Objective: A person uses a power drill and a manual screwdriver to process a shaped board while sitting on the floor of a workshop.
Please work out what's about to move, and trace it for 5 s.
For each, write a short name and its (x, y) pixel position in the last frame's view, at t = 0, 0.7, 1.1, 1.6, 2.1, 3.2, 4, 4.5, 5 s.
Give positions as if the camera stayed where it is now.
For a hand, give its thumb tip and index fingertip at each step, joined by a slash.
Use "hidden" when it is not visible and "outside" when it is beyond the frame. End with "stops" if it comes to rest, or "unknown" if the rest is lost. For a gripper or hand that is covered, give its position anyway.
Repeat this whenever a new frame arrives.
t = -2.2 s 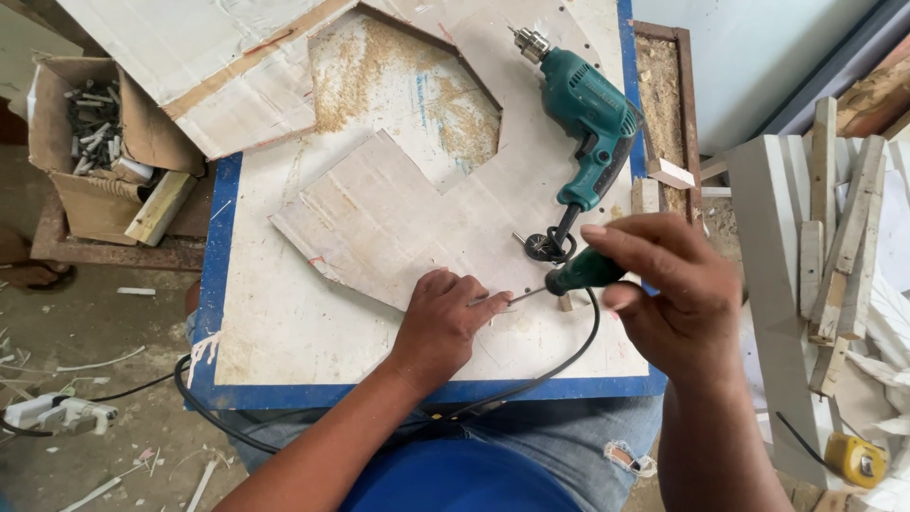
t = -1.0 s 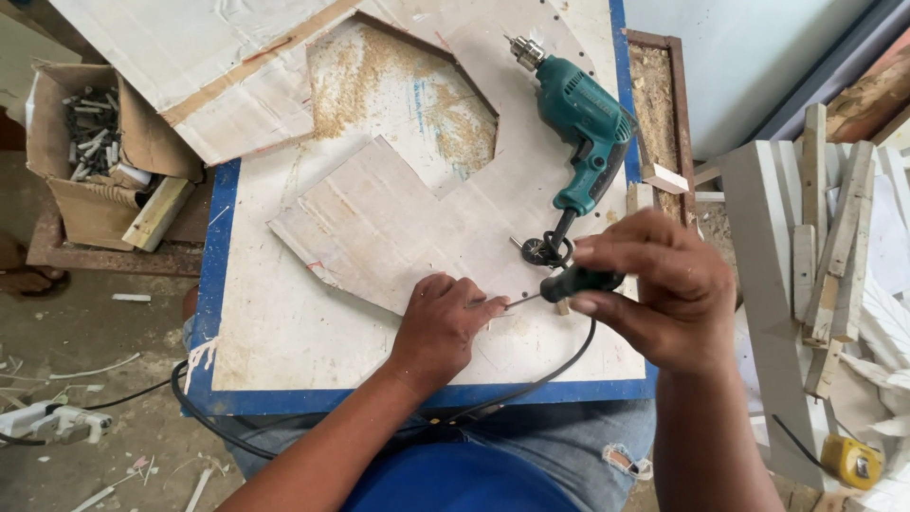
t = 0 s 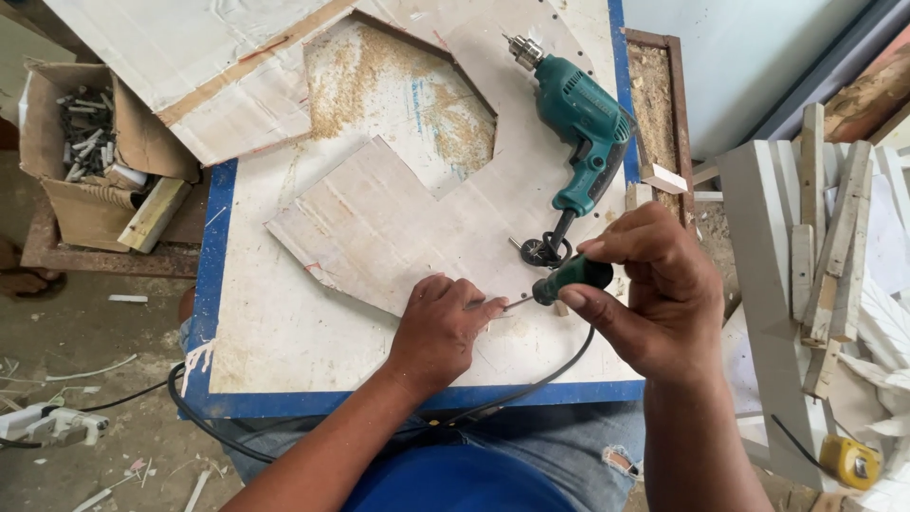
right hand: (566, 296)/(594, 260) (573, 280)/(561, 250) (572, 273)/(584, 218) (555, 302)/(562, 248) (586, 296)/(568, 265) (591, 300)/(583, 273) (563, 285)/(570, 249) (554, 299)/(571, 242) (560, 298)/(599, 235)

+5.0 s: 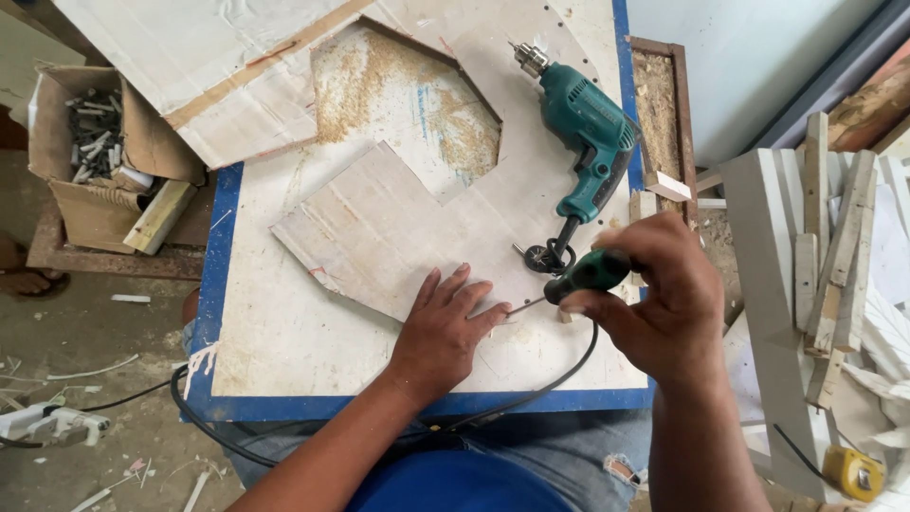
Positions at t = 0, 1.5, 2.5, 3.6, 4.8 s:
green and black screwdriver: (563, 287) (565, 299) (550, 285) (561, 297) (560, 311)
right hand: (564, 304)/(603, 241) (564, 324)/(562, 269) (558, 299)/(596, 259) (544, 311)/(562, 256) (597, 348)/(550, 297)

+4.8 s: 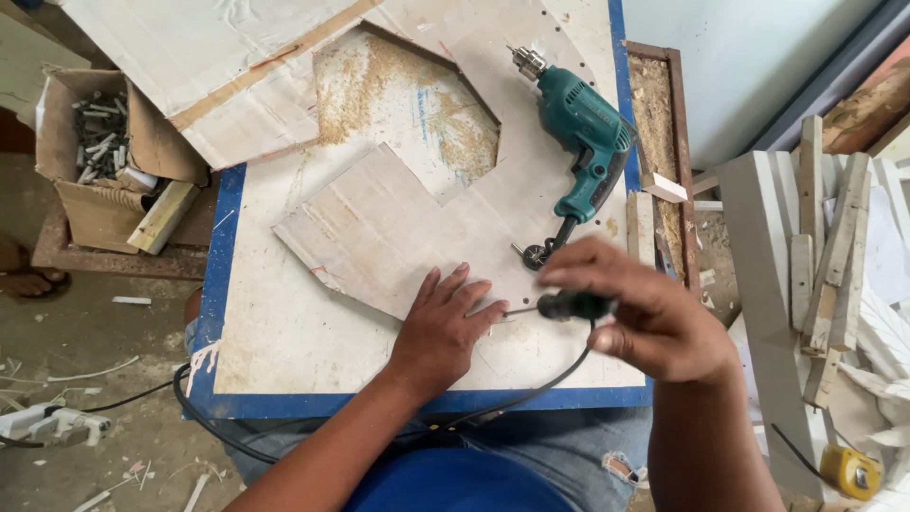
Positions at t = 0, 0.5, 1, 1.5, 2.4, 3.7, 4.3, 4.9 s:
green and black screwdriver: (555, 306) (562, 317) (566, 285) (561, 284) (574, 304) (558, 287) (565, 287) (568, 291)
left hand: (485, 322)/(500, 303) (479, 327)/(498, 293) (454, 329)/(466, 302) (454, 329)/(471, 307) stops
right hand: (591, 342)/(544, 293) (558, 358)/(588, 344) (590, 227)/(561, 217) (619, 221)/(556, 220) (600, 337)/(540, 330) (608, 222)/(554, 221) (639, 217)/(579, 198) (627, 222)/(600, 190)

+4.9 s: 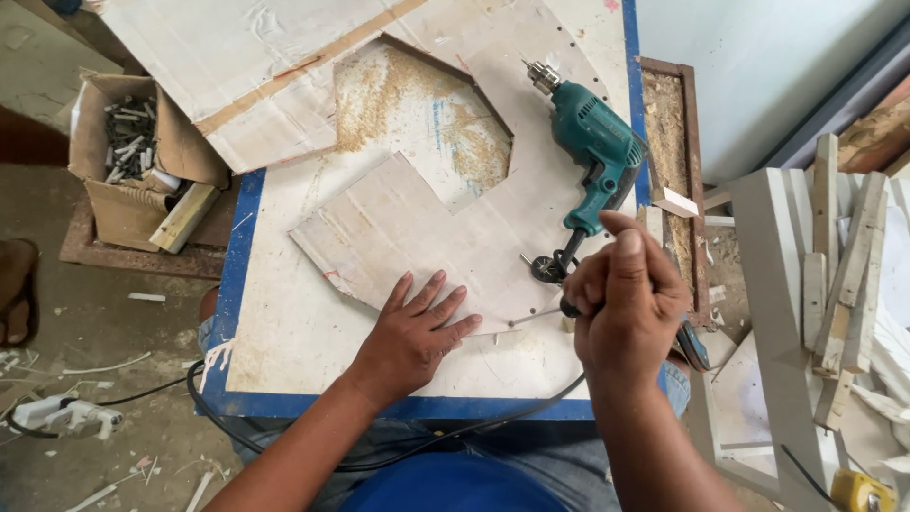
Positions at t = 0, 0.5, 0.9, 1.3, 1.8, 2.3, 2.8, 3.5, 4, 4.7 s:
green and black screwdriver: (573, 304) (564, 299) (570, 311) (557, 293) (561, 299) (563, 297) (558, 304) (562, 300) stops
left hand: (457, 337)/(477, 321) (456, 338)/(475, 321) (457, 338)/(477, 321) (456, 339)/(475, 322) (455, 339)/(475, 322) (457, 338)/(477, 321) (457, 339)/(477, 322) (451, 340)/(475, 324) (451, 340)/(476, 326) (450, 339)/(455, 337)
right hand: (632, 239)/(606, 207) (585, 254)/(552, 233) (588, 347)/(506, 303) (621, 246)/(521, 254) (604, 238)/(585, 196) (600, 235)/(580, 196) (558, 306)/(513, 283) (586, 247)/(552, 226) (554, 279)/(528, 246) (536, 267)/(525, 239)

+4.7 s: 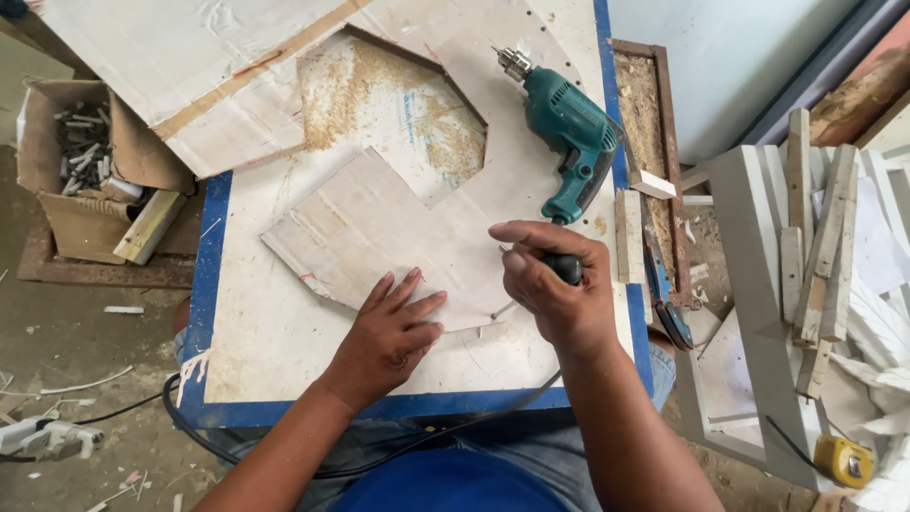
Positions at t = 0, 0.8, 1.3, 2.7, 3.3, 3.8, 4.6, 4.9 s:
green and black screwdriver: (537, 286) (533, 303) (532, 294) (543, 305) stops
left hand: (435, 335)/(439, 332) (436, 335)/(440, 332) (436, 337)/(440, 335) (47, 129)/(67, 150) (356, 237)/(364, 246) (424, 301)/(434, 304) (432, 310)/(445, 307) (429, 316)/(444, 318)
right hand: (513, 259)/(500, 230) (557, 318)/(509, 305) (524, 285)/(507, 261) (557, 279)/(558, 271) (542, 273)/(538, 262) (527, 275)/(521, 265) stops

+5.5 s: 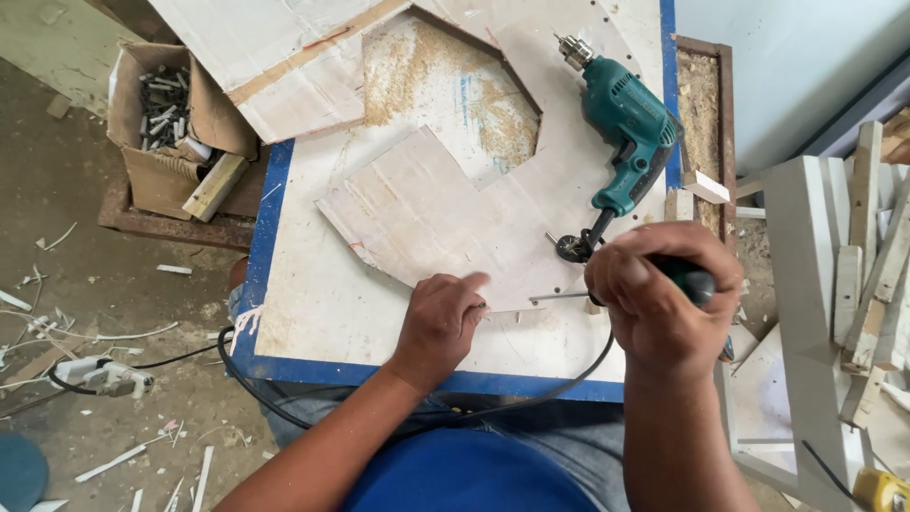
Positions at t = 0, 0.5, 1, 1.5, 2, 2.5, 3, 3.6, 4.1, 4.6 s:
green and black screwdriver: (614, 292) (561, 288) (540, 291) (521, 268) (528, 285) (499, 312) (504, 288) (513, 282) (563, 290) hidden
left hand: (485, 301)/(489, 295) (484, 302)/(489, 276) (489, 310)/(492, 303) (491, 308)/(487, 306) (488, 310)/(489, 305) (483, 312)/(487, 309) (485, 312)/(486, 311) (503, 306)/(501, 287) (576, 289)/(587, 259) (554, 285)/(559, 256)
right hand: (626, 263)/(623, 240) (574, 257)/(566, 241) (523, 290)/(511, 277) (595, 236)/(487, 179) (490, 308)/(526, 268) (531, 310)/(464, 294) (528, 294)/(484, 247) (477, 315)/(499, 250) (510, 332)/(468, 232) (469, 310)/(417, 278)

